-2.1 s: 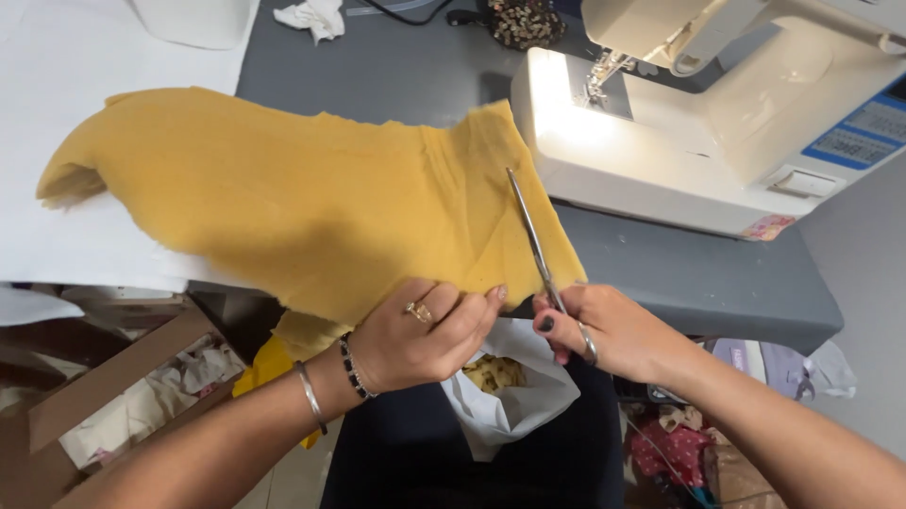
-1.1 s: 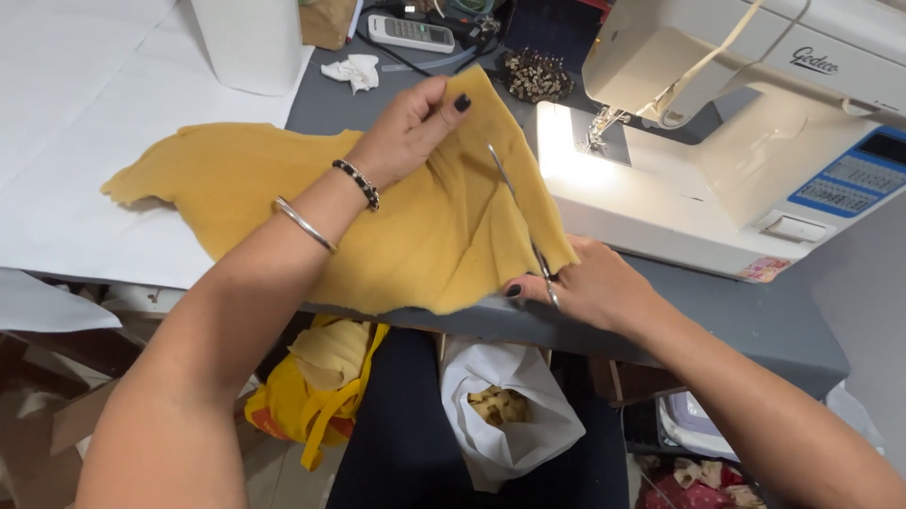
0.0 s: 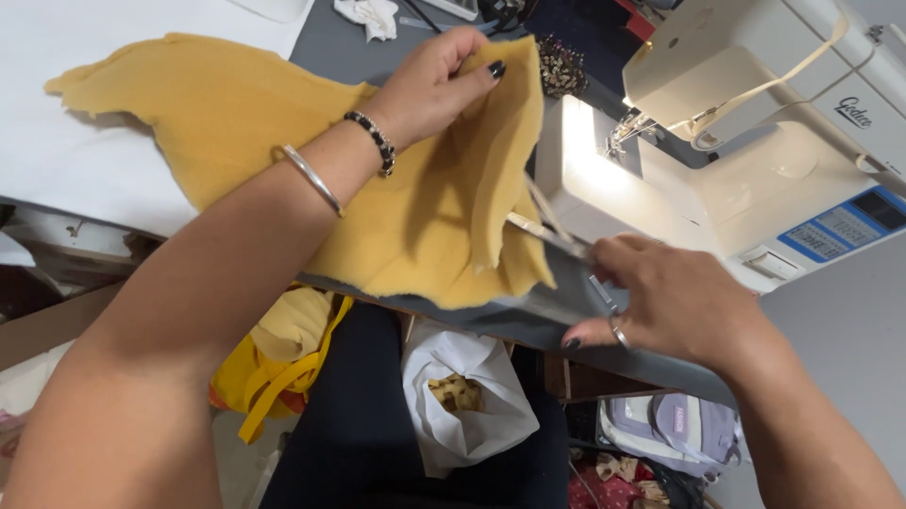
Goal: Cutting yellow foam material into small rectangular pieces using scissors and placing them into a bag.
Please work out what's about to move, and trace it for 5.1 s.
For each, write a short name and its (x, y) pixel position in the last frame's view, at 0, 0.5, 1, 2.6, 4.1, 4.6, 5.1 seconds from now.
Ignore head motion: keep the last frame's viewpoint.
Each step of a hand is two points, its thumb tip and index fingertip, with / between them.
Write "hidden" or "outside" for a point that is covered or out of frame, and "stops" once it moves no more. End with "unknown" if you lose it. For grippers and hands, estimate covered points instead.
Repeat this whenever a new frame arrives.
yellow foam sheet: (361, 198) (361, 186) (367, 192) (438, 260) stops
metal scissors: (569, 246) (602, 256) (546, 163) (678, 338) (489, 440) stops
yellow foam strip: hidden hidden hidden (377, 264) (443, 407) stops
left hand: (494, 70)/(482, 75) (495, 62)/(479, 73) (488, 77)/(456, 85) (415, 395)/(436, 361) (422, 425)/(421, 405) (428, 423)/(427, 404) (431, 421)/(428, 403)
right hand: (568, 335)/(603, 280) (573, 300)/(613, 247) (539, 219)/(547, 216) (655, 431)/(653, 393) (480, 469)/(490, 481) stops

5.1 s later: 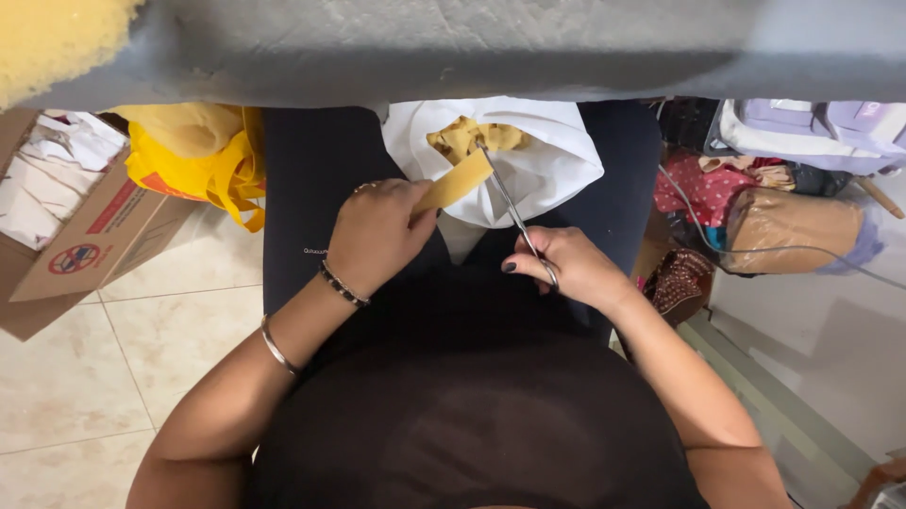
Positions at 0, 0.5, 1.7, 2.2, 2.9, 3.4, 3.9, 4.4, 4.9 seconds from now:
metal scissors: (520, 221) (516, 223) (489, 217) (482, 218) (487, 213) (480, 211) (495, 211) (568, 156) (566, 114)
yellow foam strip: (452, 185) (454, 180) (465, 170) (460, 169) (450, 157) (450, 150) (442, 155) hidden hidden
left hand: (432, 214)/(427, 188) (437, 208)/(432, 184) (449, 189)/(450, 166) (461, 183)/(451, 163) (440, 169)/(444, 148) (442, 157)/(439, 141) (444, 158)/(424, 150) (476, 171)/(491, 161) (440, 116)/(460, 94)
right hand: (504, 265)/(520, 270) (502, 262)/(515, 269) (478, 262)/(484, 260) (470, 256)/(475, 257) (469, 251)/(478, 261) (469, 249)/(473, 256) (482, 257)/(491, 255) (553, 179)/(581, 156) (579, 137)/(592, 129)

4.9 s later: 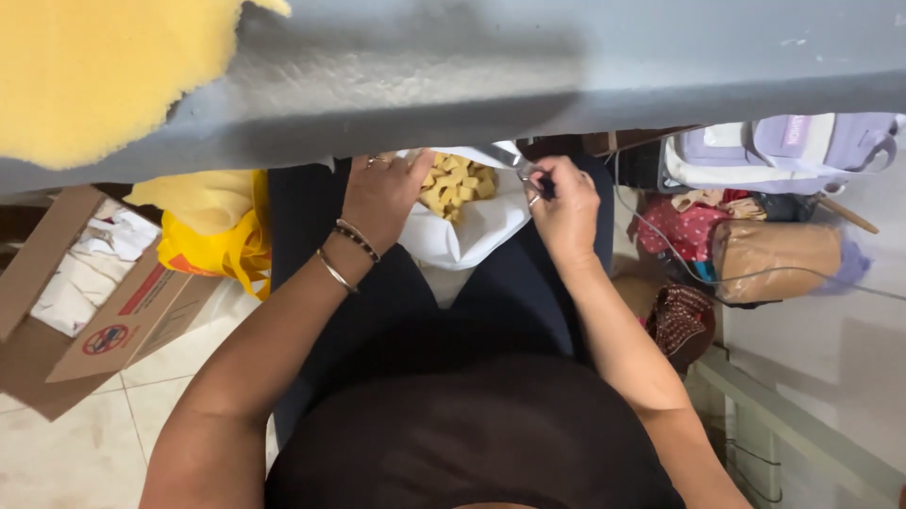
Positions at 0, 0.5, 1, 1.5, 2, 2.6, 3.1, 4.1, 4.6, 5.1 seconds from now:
yellow foam sheet: (106, 73) (106, 73) (106, 73) outside outside outside outside outside outside outside
metal scissors: (515, 163) (494, 174) (537, 204) (541, 296) (441, 193) (433, 159) (405, 27) outside outside hidden
left hand: (415, 176)/(428, 157) (454, 268)/(465, 238) (448, 299)/(449, 294) (130, 157)/(44, 21) (259, 129)/(264, 114) outside unknown
right hand: (530, 180)/(538, 172) (501, 194)/(520, 173) (520, 224)/(545, 202) (540, 404)/(524, 323) (419, 312)/(487, 270) (403, 262)/(480, 246) (402, 203)/(519, 118) (382, 195)/(529, 89) (202, 56)/outside outside

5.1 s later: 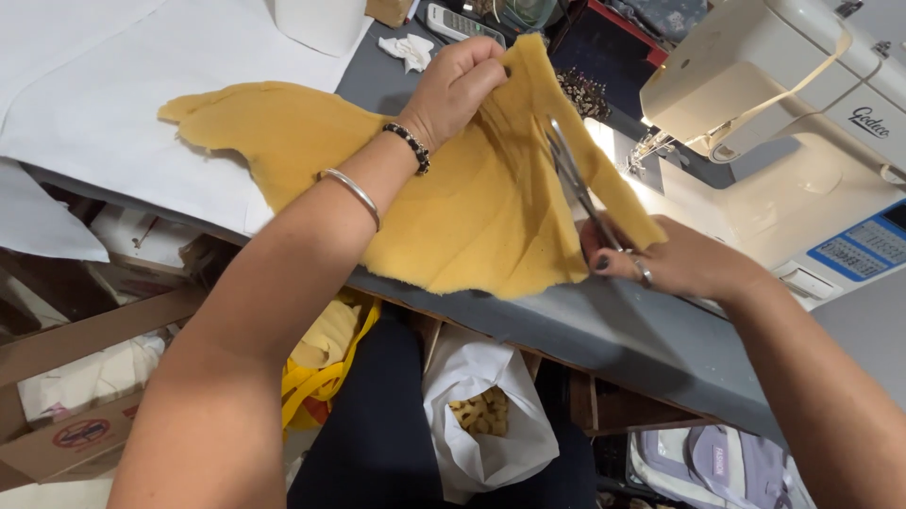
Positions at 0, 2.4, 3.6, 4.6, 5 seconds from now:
yellow foam sheet: (403, 198) (403, 279) stops
metal scissors: (585, 198) (621, 477) (520, 478) stops
right hand: (590, 262)/(597, 260) outside (518, 502)/outside (509, 502)/outside (511, 500)/outside

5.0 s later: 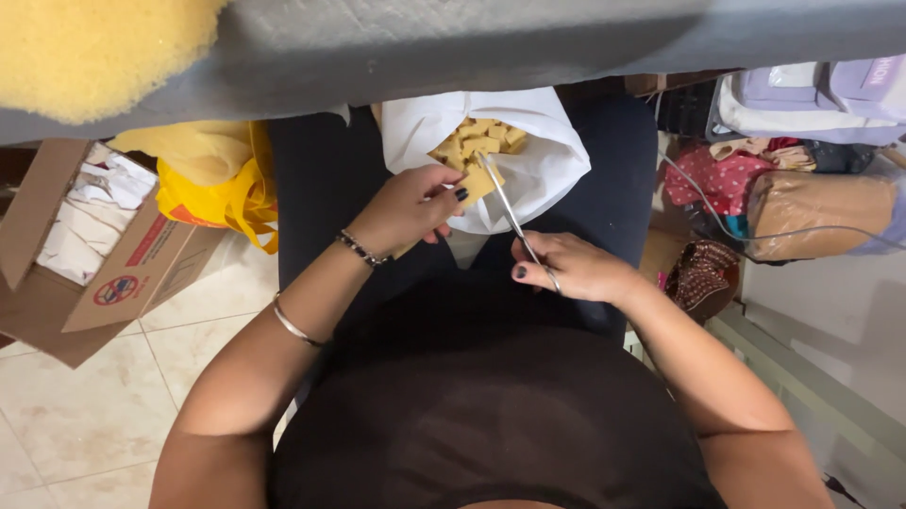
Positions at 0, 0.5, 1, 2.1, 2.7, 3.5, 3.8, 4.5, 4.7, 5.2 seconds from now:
metal scissors: (517, 229) (511, 227) (508, 222) (516, 220) (512, 221) (500, 216) (500, 213) (497, 219) (512, 215) (498, 217)
yellow foam strip: (464, 189) (464, 184) (430, 219) (448, 177) (452, 174) (447, 170) (451, 173) (453, 174) (462, 164) (480, 172)
left hand: (457, 196)/(459, 180) (462, 188)/(465, 180) (463, 188)/(452, 177) (445, 193)/(442, 164) (444, 186)/(450, 161) (456, 181)/(456, 159) (467, 180)/(462, 164) (462, 176)/(459, 156) (457, 170)/(457, 152) (474, 179)/(468, 170)
right hand: (511, 267)/(523, 270) (502, 270)/(515, 269) (501, 270)/(516, 273) (512, 259)/(507, 263) (508, 256)/(508, 264) (492, 259)/(501, 265) (491, 257)/(498, 260) (493, 261)/(505, 267) (509, 258)/(512, 265) (490, 258)/(494, 253)

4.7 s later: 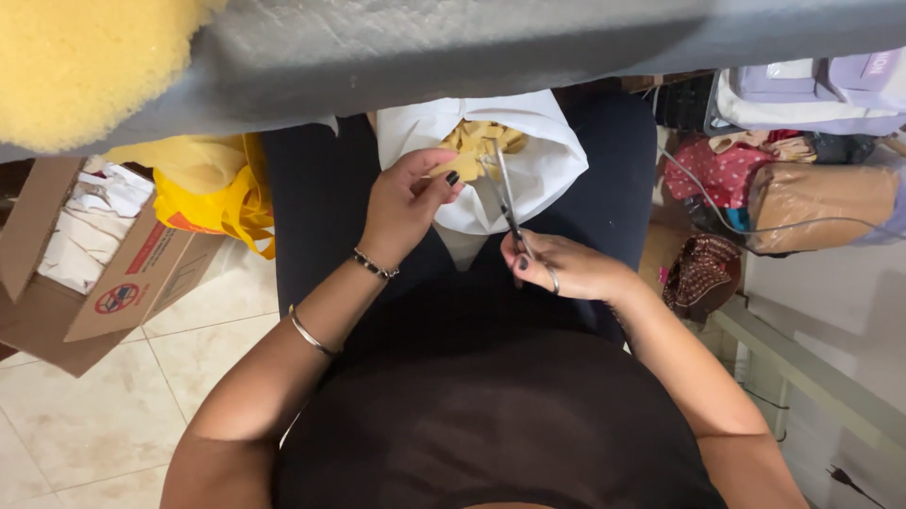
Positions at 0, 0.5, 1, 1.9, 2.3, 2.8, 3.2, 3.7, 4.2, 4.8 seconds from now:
yellow foam sheet: (93, 68) (93, 68) (93, 68) (93, 68) outside outside outside outside outside outside
metal scissors: (510, 218) (496, 220) (497, 219) (586, 242) (577, 343) (382, 93) outside outside outside hidden
yellow foam strip: (459, 168) (476, 175) (478, 174) hidden hidden hidden hidden hidden hidden hidden
left hand: (453, 174)/(453, 156) (471, 183)/(464, 173) (465, 179)/(458, 167) (450, 279)/(453, 270) unknown
right hand: (508, 261)/(511, 268) (489, 262)/(493, 256) (495, 263)/(496, 263) (558, 314)/(572, 296) outside/(578, 371) (338, 301)/(492, 235) (376, 226)/(500, 208) (471, 133)/(638, 48) (414, 62)/outside (202, 21)/outside

